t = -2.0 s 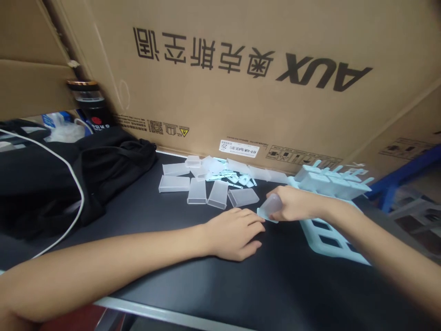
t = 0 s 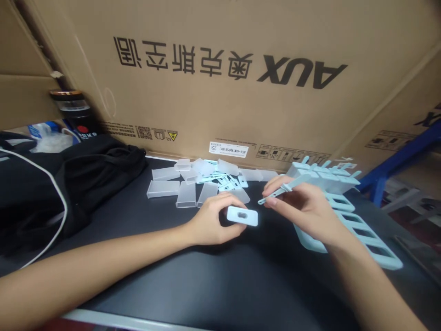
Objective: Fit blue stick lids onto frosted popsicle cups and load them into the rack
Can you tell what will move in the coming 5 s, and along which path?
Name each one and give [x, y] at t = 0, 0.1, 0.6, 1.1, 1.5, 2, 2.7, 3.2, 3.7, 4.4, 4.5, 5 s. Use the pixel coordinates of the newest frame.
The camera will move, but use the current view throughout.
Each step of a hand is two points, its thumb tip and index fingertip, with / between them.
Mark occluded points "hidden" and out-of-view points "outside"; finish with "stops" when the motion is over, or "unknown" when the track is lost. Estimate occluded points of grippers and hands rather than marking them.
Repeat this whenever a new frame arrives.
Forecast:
frosted popsicle cup: [231, 216] [238, 217] [251, 219] [309, 186] [312, 188] [306, 187] [311, 186] stops
blue slotted lid: [242, 216] [249, 216] [254, 215] [327, 183] [330, 185] [319, 182] stops
blue popsicle stick: [277, 192] [276, 196] [255, 209] [334, 182] [337, 182] hidden hidden hidden hidden hidden hidden hidden
frosted popsicle cup: [239, 195] [239, 195] [239, 195] [239, 195] [239, 195] [239, 195] [238, 197] [247, 213] [255, 222] [245, 216] stops
blue slotted lid: hidden hidden hidden hidden hidden hidden hidden [242, 182] [255, 192] [258, 191] [259, 188] [253, 208]
left hand: [243, 225]/[245, 214] [248, 228]/[247, 218] [250, 231]/[246, 218] [238, 232]/[255, 218] [238, 238]/[242, 239] [239, 238]/[241, 239] [239, 227]/[243, 215] [245, 236]/[246, 221] [245, 236]/[254, 217] [251, 233]/[248, 209] [251, 233]/[246, 208] [251, 232]/[243, 206]
right hand: [266, 199]/[267, 201] [259, 207]/[260, 209] [255, 224]/[245, 210] [322, 190]/[320, 181] [322, 188]/[323, 182] [308, 191]/[315, 185] [302, 197]/[315, 180] [266, 184]/[258, 176] [261, 192]/[261, 194] [263, 193]/[270, 195] [260, 191]/[270, 190] [246, 203]/[259, 207]

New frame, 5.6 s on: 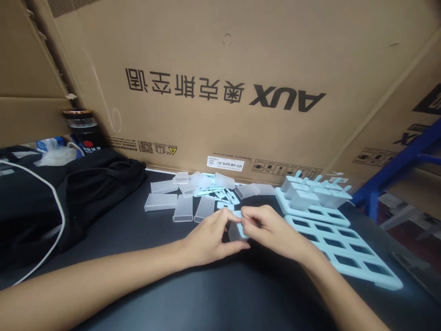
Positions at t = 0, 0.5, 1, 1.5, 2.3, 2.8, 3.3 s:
frosted popsicle cup: [236, 231] [237, 248] [237, 251] [243, 243] [241, 241] [276, 222] [348, 208]
blue slotted lid: [241, 225] [245, 245] [245, 245] [249, 233] [247, 227] [301, 218] [370, 204]
blue popsicle stick: hidden hidden hidden [245, 207] [248, 219] [310, 212] hidden
left hand: [247, 247]/[238, 223] [252, 269]/[240, 241] [249, 263]/[239, 241] [250, 262]/[244, 228] [241, 249]/[243, 218] [244, 247]/[245, 220] [240, 244]/[241, 240]
right hand: [244, 221]/[260, 226] [235, 210]/[232, 207] [237, 211]/[233, 210] [254, 215]/[253, 213] [251, 234]/[251, 225] [300, 224]/[289, 215] [363, 206]/[369, 197]

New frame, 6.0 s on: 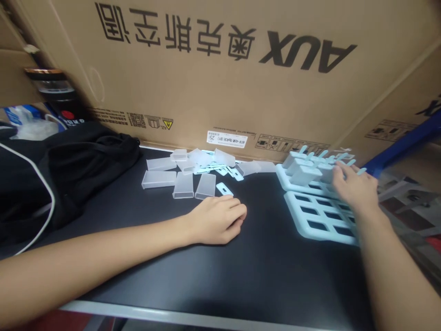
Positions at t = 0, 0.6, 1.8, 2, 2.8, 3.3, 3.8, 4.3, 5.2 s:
frosted popsicle cup: [248, 168] [248, 168] [253, 190] [251, 189] [259, 204] [251, 205] [251, 206] stops
blue slotted lid: [224, 189] [227, 189] [250, 227] [247, 220] [242, 214] [245, 216] stops
left hand: [239, 219]/[238, 221] [237, 216]/[237, 209] [245, 232]/[251, 224] [243, 228]/[251, 217] [242, 223]/[240, 205] stops
right hand: [337, 166]/[336, 163] [303, 159]/[310, 152] [263, 197]/[257, 187] [253, 196]/[253, 186] [261, 203]/[256, 197] [260, 204]/[251, 199] [259, 206]/[246, 202] [257, 204]/[241, 192] [252, 215]/[235, 195]

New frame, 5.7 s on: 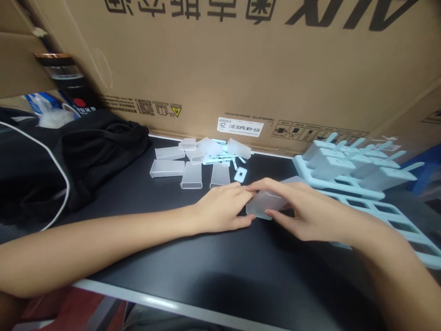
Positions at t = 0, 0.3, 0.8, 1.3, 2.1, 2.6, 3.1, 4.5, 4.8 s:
frosted popsicle cup: [265, 204] [265, 204] [266, 205] [271, 202] hidden hidden hidden [350, 184] [363, 177]
blue slotted lid: [260, 215] [260, 216] [261, 216] [248, 209] hidden hidden [375, 300] [391, 178] [388, 171]
blue popsicle stick: hidden hidden hidden hidden [249, 157] [297, 160] [360, 147] [421, 172] [406, 168]
right hand: [272, 212]/[246, 193] [275, 213]/[249, 197] [279, 214]/[255, 200] [270, 181]/[253, 175] [258, 165]/[252, 161] [286, 172]/[290, 172] [324, 156]/[327, 160] [386, 187]/[382, 172] [390, 180]/[391, 170]

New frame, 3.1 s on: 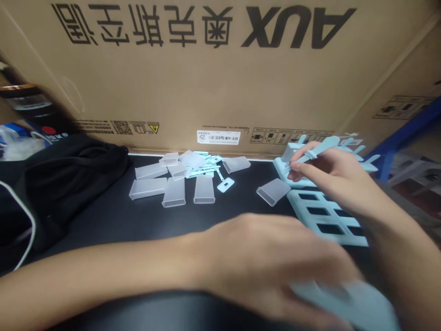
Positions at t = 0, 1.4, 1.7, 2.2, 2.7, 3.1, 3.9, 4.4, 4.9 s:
frosted popsicle cup: hidden [318, 183] [332, 173] [332, 172] [327, 172] stops
blue slotted lid: [341, 303] [350, 174] [352, 166] [348, 164] [337, 163] [332, 165] stops
blue popsicle stick: [316, 152] [371, 167] [365, 162] hidden hidden hidden hidden hidden hidden
frosted popsicle cup: [274, 191] [274, 191] [274, 191] [274, 191] [274, 191] [274, 191] [275, 191] [263, 199] [255, 199]
blue slotted lid: [226, 185] [226, 185] [226, 185] [226, 185] [226, 185] [232, 192] [247, 210] stops
left hand: [318, 318]/[314, 275] [261, 221]/[260, 199] [258, 223]/[261, 212] [257, 226]/[260, 221] [257, 226]/[257, 224] [240, 202]/[232, 193] [254, 224]/[253, 195] [259, 229]/[250, 192] [258, 227]/[247, 197]
right hand: [288, 162]/[293, 165] [347, 184]/[343, 169] [354, 174]/[354, 164] [348, 166]/[340, 159] [345, 167]/[334, 164] [321, 165]/[313, 155] [278, 202]/[267, 181] [263, 212]/[256, 186] [254, 210]/[240, 181]

